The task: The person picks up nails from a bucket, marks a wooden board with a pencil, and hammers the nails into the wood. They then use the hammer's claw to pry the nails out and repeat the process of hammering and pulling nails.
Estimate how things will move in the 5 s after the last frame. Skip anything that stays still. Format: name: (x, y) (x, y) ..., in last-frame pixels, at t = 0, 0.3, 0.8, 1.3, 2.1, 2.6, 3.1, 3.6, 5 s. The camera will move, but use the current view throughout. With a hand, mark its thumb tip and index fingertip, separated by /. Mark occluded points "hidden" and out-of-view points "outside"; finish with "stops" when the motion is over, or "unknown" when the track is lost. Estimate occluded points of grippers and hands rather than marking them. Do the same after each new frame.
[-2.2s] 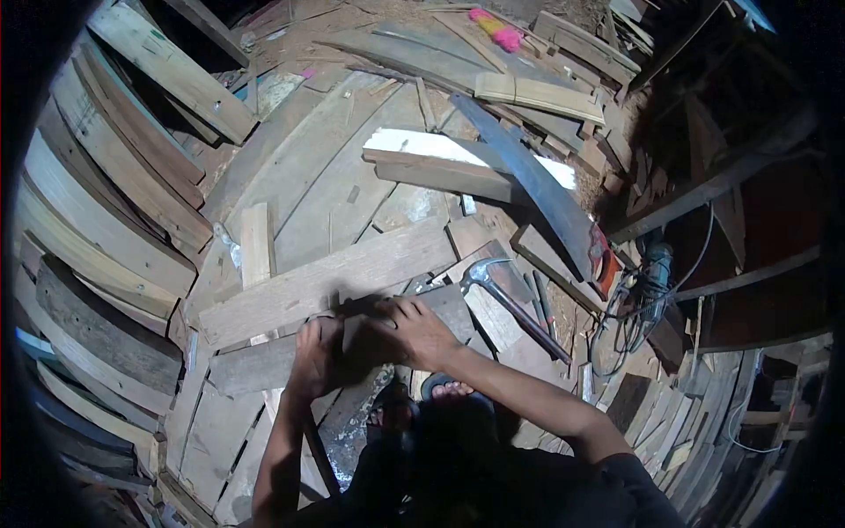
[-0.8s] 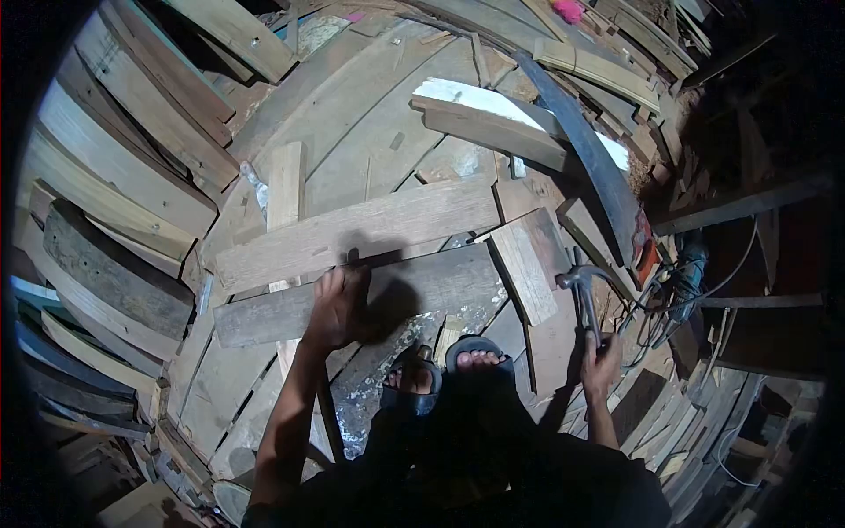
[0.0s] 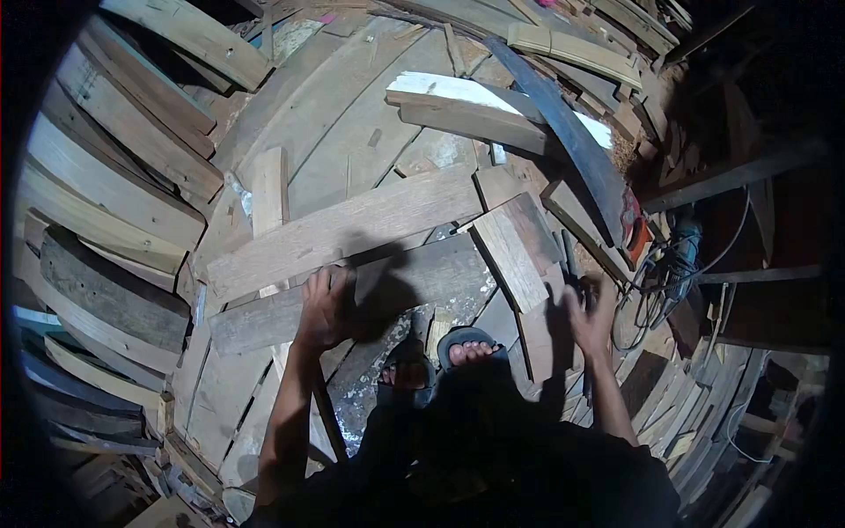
dark grey wooden plank: (349, 296) (352, 296) (348, 296) (349, 301) (329, 303) (352, 289) (330, 292) (346, 288) (364, 276)
claw hammer: (589, 306) (575, 387) stops
short wide wood block: (518, 251) (513, 241) (545, 280) (587, 306) stops
left hand: (367, 324)/(351, 269) (364, 322)/(351, 269) (365, 316)/(353, 269) (373, 327)/(354, 267) (326, 339)/(296, 282) (272, 345)/(240, 293) (227, 300)/(198, 294) (223, 295)/(228, 303) (227, 300)/(222, 300)
right hand: (569, 290)/(588, 277) (481, 269)/(539, 206) (518, 291)/(578, 247) (491, 312)/(508, 243) (460, 300)/(436, 236) (500, 282)/(474, 217) (462, 286)/(435, 221) (469, 285)/(456, 225) (481, 273)/(500, 206)

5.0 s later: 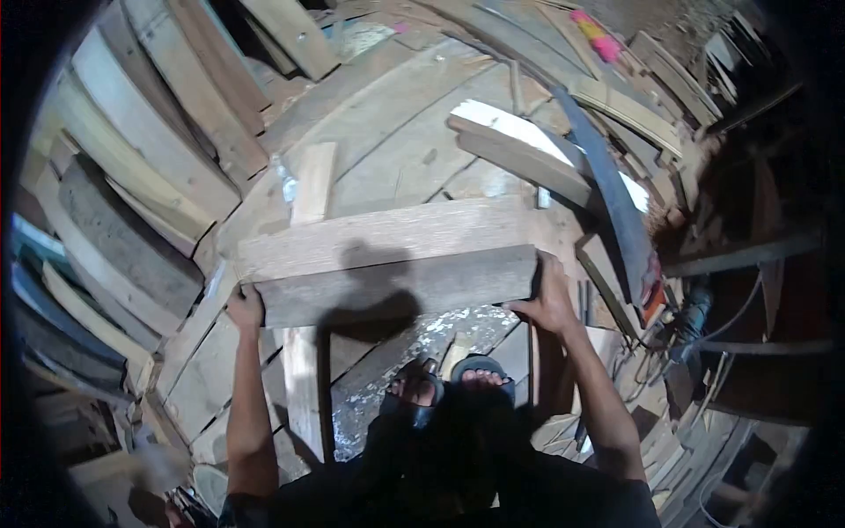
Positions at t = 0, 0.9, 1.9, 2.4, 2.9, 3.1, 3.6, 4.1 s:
left hand: (248, 279)/(241, 278) (240, 283)/(242, 280) (241, 284)/(243, 278) (239, 285)/(241, 281) (257, 277)/(232, 271) (281, 274)/(252, 253) (344, 290)/(328, 254) (345, 291)/(328, 255)
right hand: (509, 307)/(539, 248) (510, 293)/(534, 252) (516, 283)/(534, 251) (513, 285)/(531, 250) (509, 289)/(534, 249) (511, 290)/(543, 247) (571, 291)/(592, 264) (508, 365)/(505, 350)

